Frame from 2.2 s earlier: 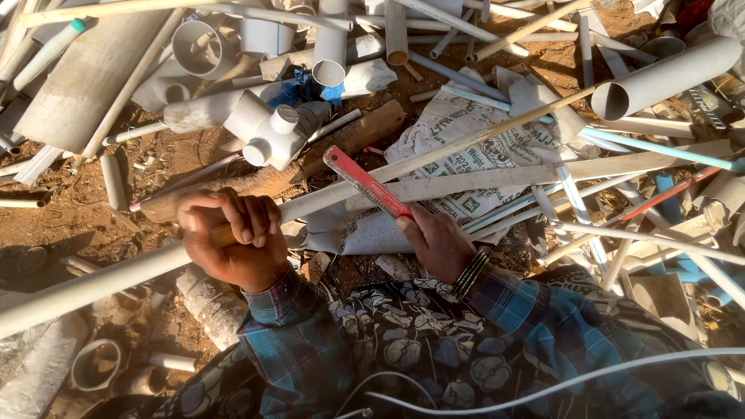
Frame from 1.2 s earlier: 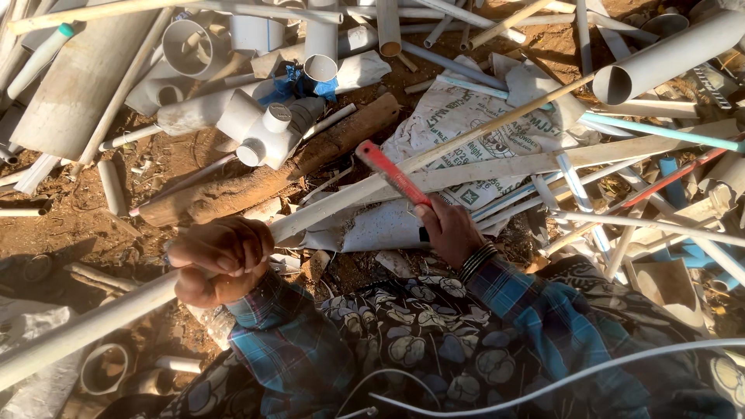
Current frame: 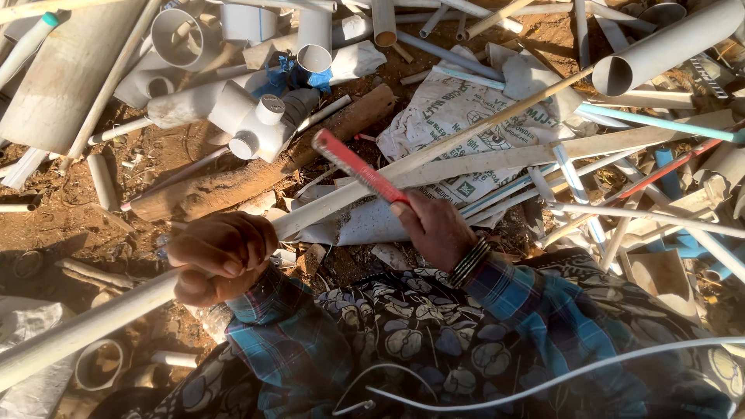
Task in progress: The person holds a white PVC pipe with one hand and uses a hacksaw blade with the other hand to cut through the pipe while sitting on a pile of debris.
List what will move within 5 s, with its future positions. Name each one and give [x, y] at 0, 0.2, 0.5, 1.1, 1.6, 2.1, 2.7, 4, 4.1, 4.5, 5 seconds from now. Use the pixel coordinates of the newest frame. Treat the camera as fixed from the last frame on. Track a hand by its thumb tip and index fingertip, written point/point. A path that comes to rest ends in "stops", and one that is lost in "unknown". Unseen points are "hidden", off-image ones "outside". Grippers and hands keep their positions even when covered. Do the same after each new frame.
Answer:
long white PVC pipe: [326, 205] [321, 206] [321, 191] [317, 195] [319, 194] [322, 185] [322, 174] [325, 179] [323, 188] [321, 193] [316, 199]
red hacksaw blade: [361, 169] [438, 144] [337, 191] [403, 160] [429, 151] [396, 154] [464, 137] [381, 155] [426, 142] [420, 132] [451, 131]
left hand: [183, 281]/[230, 275] [166, 256]/[208, 244] [155, 225]/[177, 191] [167, 218]/[192, 194] [165, 221]/[181, 199] [218, 202]/[216, 189] [237, 202]/[206, 185] [189, 216]/[204, 196] [187, 209]/[208, 191] [194, 228]/[224, 223] [199, 228]/[227, 223]
right hand: [404, 212]/[406, 211] [450, 172]/[454, 182] [395, 213]/[401, 213] [419, 188]/[424, 192] [436, 176]/[440, 180] [413, 185]/[420, 185] [458, 165]/[455, 179] [403, 186]/[406, 192] [425, 172]/[426, 182] [429, 164]/[425, 181] [446, 162]/[446, 180]

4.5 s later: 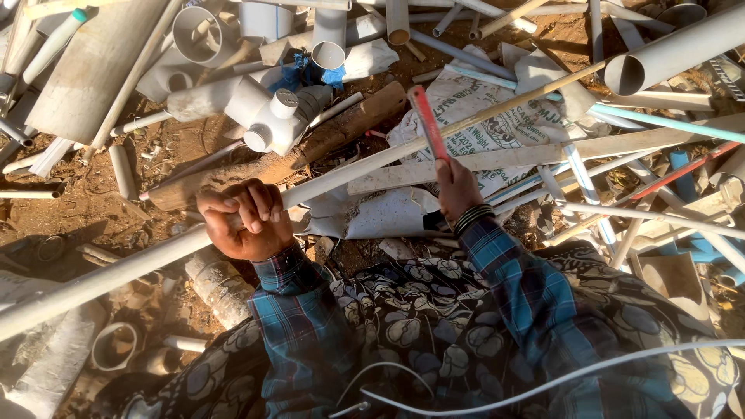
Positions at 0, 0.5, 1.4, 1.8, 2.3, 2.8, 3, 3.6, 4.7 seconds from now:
long white PVC pipe: [328, 182] [322, 188] [323, 181] [330, 178] [327, 182] [325, 184] [317, 185] [297, 178] [311, 175]
red hacksaw blade: [430, 125] [461, 124] [460, 137] [425, 137] [424, 134] [426, 146] [425, 140] [361, 158] [388, 149]
left hand: [205, 212]/[233, 208] [210, 212]/[236, 208] [163, 227]/[189, 217] [145, 253]/[141, 200] [121, 235]/[149, 217] [134, 244]/[166, 231] [122, 243]/[156, 229] [150, 227]/[209, 226] [96, 230]/[141, 216]
right hand: [438, 157]/[434, 174] [456, 155]/[455, 173] [464, 168]/[461, 184] [431, 182]/[425, 187] [427, 168]/[429, 180] [429, 180]/[430, 192] [436, 177]/[437, 179] [402, 198]/[401, 200] [408, 184]/[410, 185]

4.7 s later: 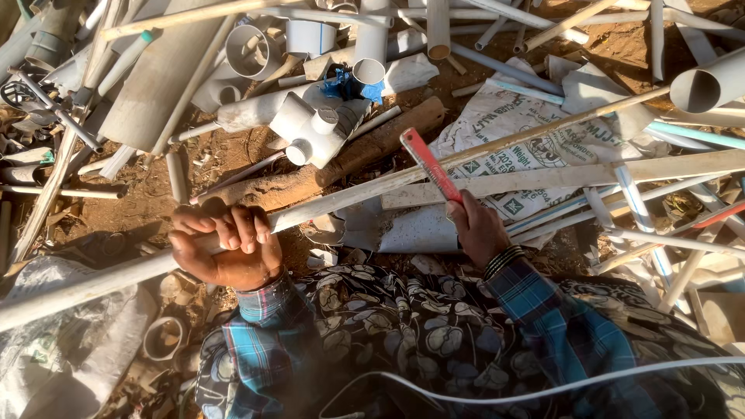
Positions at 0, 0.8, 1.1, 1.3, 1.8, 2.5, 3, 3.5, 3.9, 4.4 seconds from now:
long white PVC pipe: [355, 194] [352, 182] [345, 183] [345, 182] [344, 187] [349, 178] [349, 182] [350, 184] stops
red hacksaw blade: [432, 166] [424, 167] [443, 154] [463, 146] [484, 145] [410, 165] [448, 147] [461, 144] [445, 146] [478, 138]
left hand: [171, 240]/[207, 229] [172, 209]/[199, 195] [195, 194]/[199, 186] [193, 194]/[212, 194] [203, 197]/[213, 183] [201, 195]/[209, 188] [197, 200]/[210, 186] [210, 205]/[221, 205] [215, 209]/[225, 207] [213, 205]/[224, 201]
right hand: [450, 202]/[453, 203] [441, 210]/[448, 201] [461, 197]/[463, 201] [471, 178]/[472, 180] [477, 173]/[481, 181] [432, 202]/[438, 197] [460, 179]/[463, 186] [466, 183]/[465, 194] [458, 185]/[459, 183] [479, 174]/[473, 187]

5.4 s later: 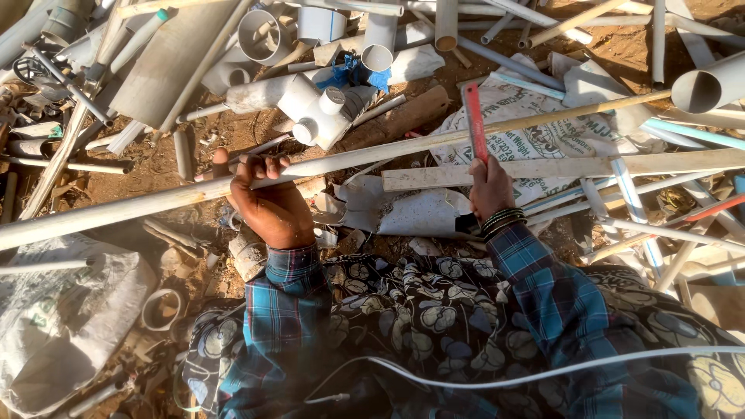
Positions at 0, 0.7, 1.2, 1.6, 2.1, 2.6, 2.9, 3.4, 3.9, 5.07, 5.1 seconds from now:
long white PVC pipe: [355, 157] [357, 158] [358, 169] [361, 166] [360, 168] [361, 158] [360, 155] [364, 155] [369, 151] [376, 137] [374, 137]
red hacksaw blade: [476, 122] [461, 126] [478, 131] [473, 129] [510, 134] [500, 130] [506, 125] [511, 125] [510, 128] [450, 132] [470, 129]
left hand: [237, 171]/[223, 150] [237, 170]/[232, 162] [239, 171]/[245, 173] [239, 170]/[244, 168] [242, 167]/[242, 164] [245, 170]/[237, 158] [239, 169]/[230, 159] [245, 169]/[226, 145] [257, 164]/[221, 142] [272, 152]/[216, 142] [271, 151]/[214, 144]
right hand: [473, 163]/[473, 172] [472, 160]/[475, 165] [485, 159]/[491, 165] [479, 162]/[484, 163] [499, 159]/[499, 167] [489, 166]/[489, 175] [502, 161]/[504, 171] [511, 154]/[506, 171] [500, 157]/[494, 172] [465, 170]/[460, 176] [477, 166]/[472, 172]

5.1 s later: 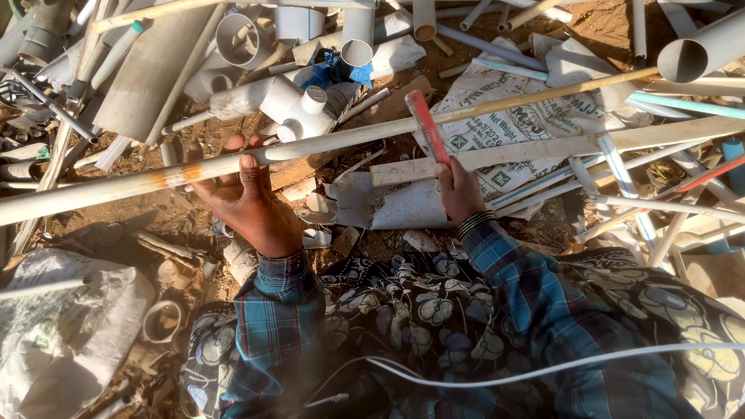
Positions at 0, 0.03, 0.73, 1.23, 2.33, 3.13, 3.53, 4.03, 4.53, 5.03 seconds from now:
long white PVC pipe: [349, 139] [348, 139] [347, 140] [349, 135] [344, 142] [348, 138] [351, 141] [349, 146] [349, 151] [346, 160]
red hacksaw blade: [428, 128] [448, 124] [384, 141] [397, 137] [482, 118] [500, 124] [457, 124] [486, 126] [479, 128] [469, 140]
left hand: [245, 161]/[188, 156] [243, 161]/[187, 158] [246, 155]/[222, 154] [264, 149]/[225, 138] [261, 153]/[230, 147] [261, 152]/[229, 144] [254, 163]/[226, 152] [260, 162]/[230, 154] [238, 166]/[238, 166] [224, 167]/[242, 163]
right hand: [446, 165]/[442, 171] [457, 160]/[453, 166] [409, 185]/[412, 186] [424, 178]/[423, 180] [482, 150]/[477, 164] [487, 154]/[481, 167] [464, 159]/[459, 173] [480, 158]/[476, 172] [470, 160]/[466, 175] [471, 175]/[464, 189]

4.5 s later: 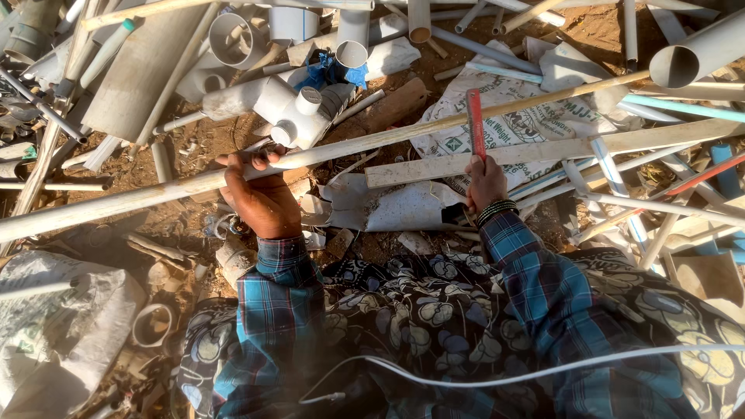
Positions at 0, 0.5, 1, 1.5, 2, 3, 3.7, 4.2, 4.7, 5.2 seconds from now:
long white PVC pipe: [347, 147] [344, 156] [349, 158] [360, 156] [367, 152] [385, 143] [364, 148] [360, 155] [361, 155] [355, 156]
red hacksaw blade: [476, 125] [466, 136] [426, 142] [444, 135] [379, 156] [457, 127] [398, 150] [404, 145] [429, 130] [477, 124]
left hand: [233, 161]/[233, 161] [219, 162]/[238, 158] [221, 161]/[244, 163] [215, 176]/[242, 181] [218, 160]/[225, 146] [257, 159]/[255, 158] [247, 158]/[250, 152] [246, 163]/[251, 157] stops
right hand: [467, 156]/[463, 172] [468, 171]/[460, 186] [441, 184]/[436, 197] [450, 177]/[454, 184] [409, 194]/[408, 194] [467, 163]/[468, 167] [416, 192]/[426, 184] [428, 182]/[437, 176] [443, 167]/[449, 167] [469, 154]/[478, 157]

